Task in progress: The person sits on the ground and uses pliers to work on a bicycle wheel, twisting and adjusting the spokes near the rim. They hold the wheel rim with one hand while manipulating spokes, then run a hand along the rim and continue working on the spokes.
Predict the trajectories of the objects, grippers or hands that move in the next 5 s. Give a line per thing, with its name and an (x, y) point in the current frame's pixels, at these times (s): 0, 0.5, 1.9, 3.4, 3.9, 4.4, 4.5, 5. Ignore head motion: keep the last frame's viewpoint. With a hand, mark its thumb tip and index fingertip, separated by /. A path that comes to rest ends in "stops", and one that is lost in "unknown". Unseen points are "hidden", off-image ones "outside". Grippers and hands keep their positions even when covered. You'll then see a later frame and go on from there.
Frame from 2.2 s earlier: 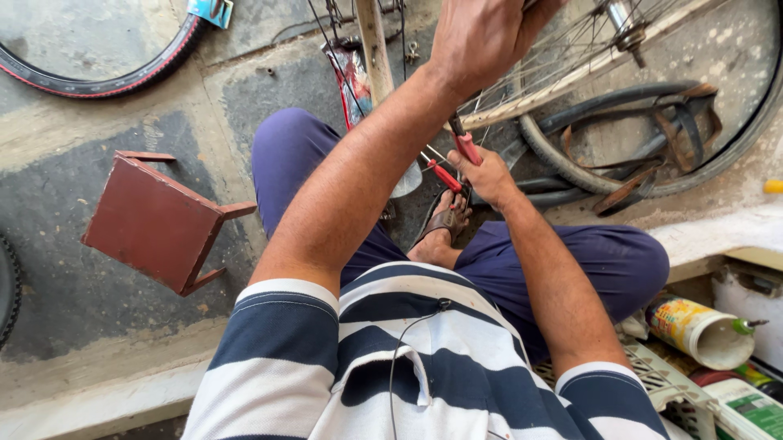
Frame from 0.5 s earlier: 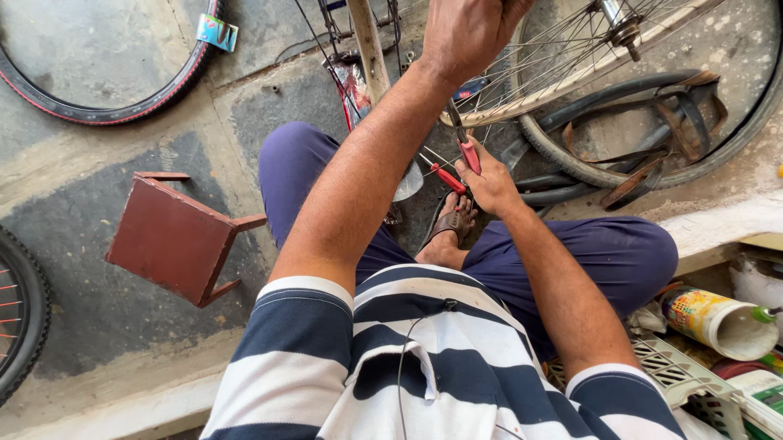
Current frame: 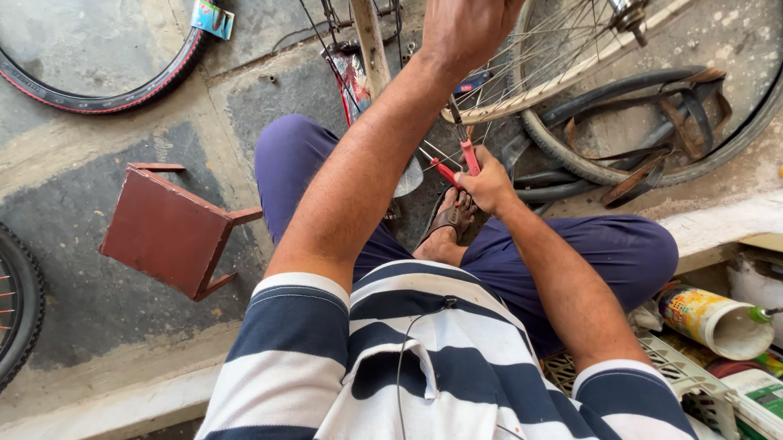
red-handled pliers: (465, 142) (483, 152) (464, 141) (474, 154) (464, 174) (466, 174) (476, 148) (477, 146)
spoked bicycle wheel with bare cream rim: hidden (600, 27) hidden hidden hidden (589, 45) stops
right hand: (458, 172)/(467, 154) (471, 178)/(478, 166) (460, 156)/(456, 146) (461, 149)/(474, 152) (459, 191)/(470, 185) (459, 186)/(467, 184) (468, 175)/(474, 173) (473, 172)/(480, 172)

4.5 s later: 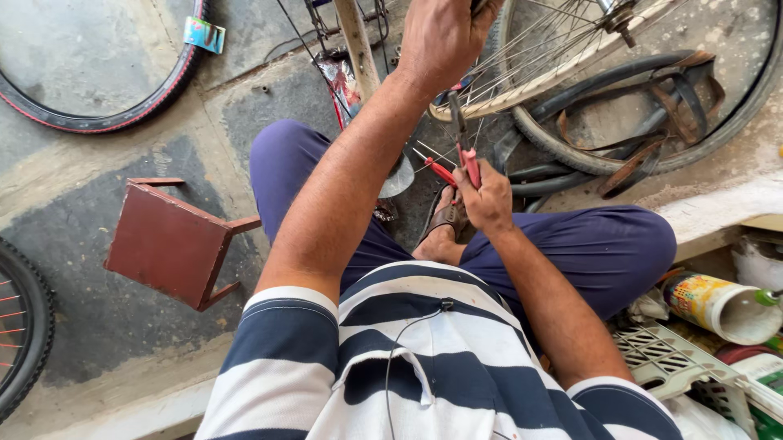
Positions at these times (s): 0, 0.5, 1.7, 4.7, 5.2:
left hand: (496, 1)/outside (490, 5)/outside (506, 3)/(498, 3) unknown
right hand: (457, 171)/(464, 169) (462, 168)/(470, 168) (451, 150)/(447, 145) (471, 156)/(484, 147) (459, 175)/(466, 166)

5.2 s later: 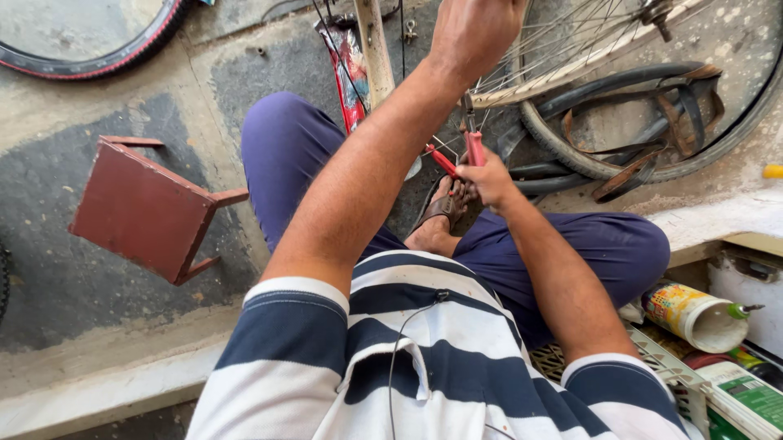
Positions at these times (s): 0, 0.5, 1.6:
red-handled pliers: (472, 138) (486, 157) (471, 145)

